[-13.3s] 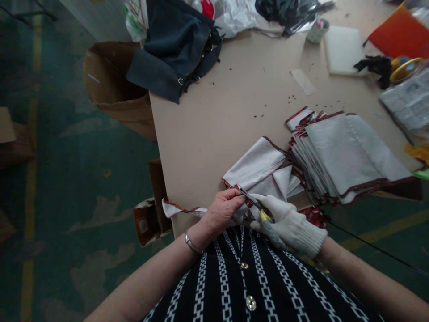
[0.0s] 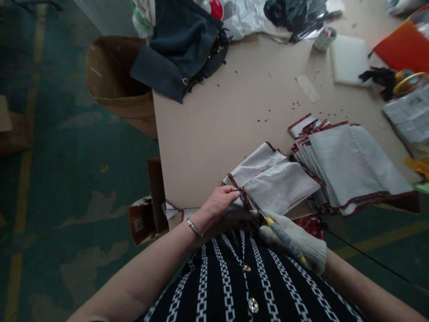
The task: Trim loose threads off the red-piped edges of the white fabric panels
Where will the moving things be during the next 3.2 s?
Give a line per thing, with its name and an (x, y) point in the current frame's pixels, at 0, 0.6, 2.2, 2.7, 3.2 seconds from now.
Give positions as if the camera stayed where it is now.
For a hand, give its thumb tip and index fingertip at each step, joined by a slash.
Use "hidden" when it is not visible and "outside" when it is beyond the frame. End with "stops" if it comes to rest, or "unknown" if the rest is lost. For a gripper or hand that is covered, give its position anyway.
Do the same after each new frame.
yellow-handled scissors: (268, 220) (258, 215) hidden (353, 160) (272, 222)
chain of white fabric panels with red piping: (271, 190) (271, 190) (277, 218) (284, 193) (278, 187)
left hand: (242, 194)/(242, 197) (244, 198)/(243, 201) (208, 219)/(209, 222) (244, 203)/(244, 211) (246, 197)/(247, 201)
right hand: (259, 232)/(252, 219) (249, 224)/(245, 212) unknown

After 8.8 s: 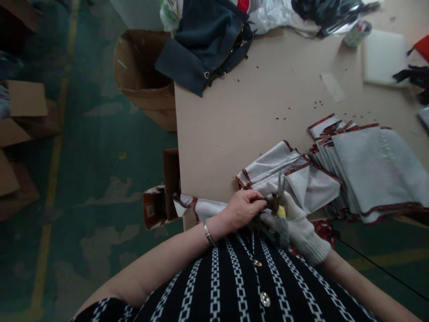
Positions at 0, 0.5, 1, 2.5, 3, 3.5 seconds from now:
chain of white fabric panels with red piping: (258, 210) (286, 217) (291, 196) (255, 218) (308, 199) (290, 191)
left hand: (266, 205)/(267, 209) (225, 210)/(223, 215) (260, 194)/(260, 199) (267, 209)/(268, 211) (244, 206)/(242, 211) (256, 196)/(255, 200)

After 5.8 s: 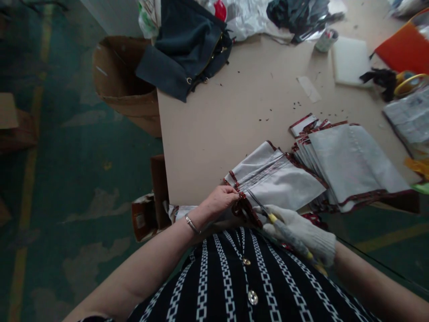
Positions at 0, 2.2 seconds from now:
left hand: (240, 199)/(239, 201) (254, 200)/(252, 203)

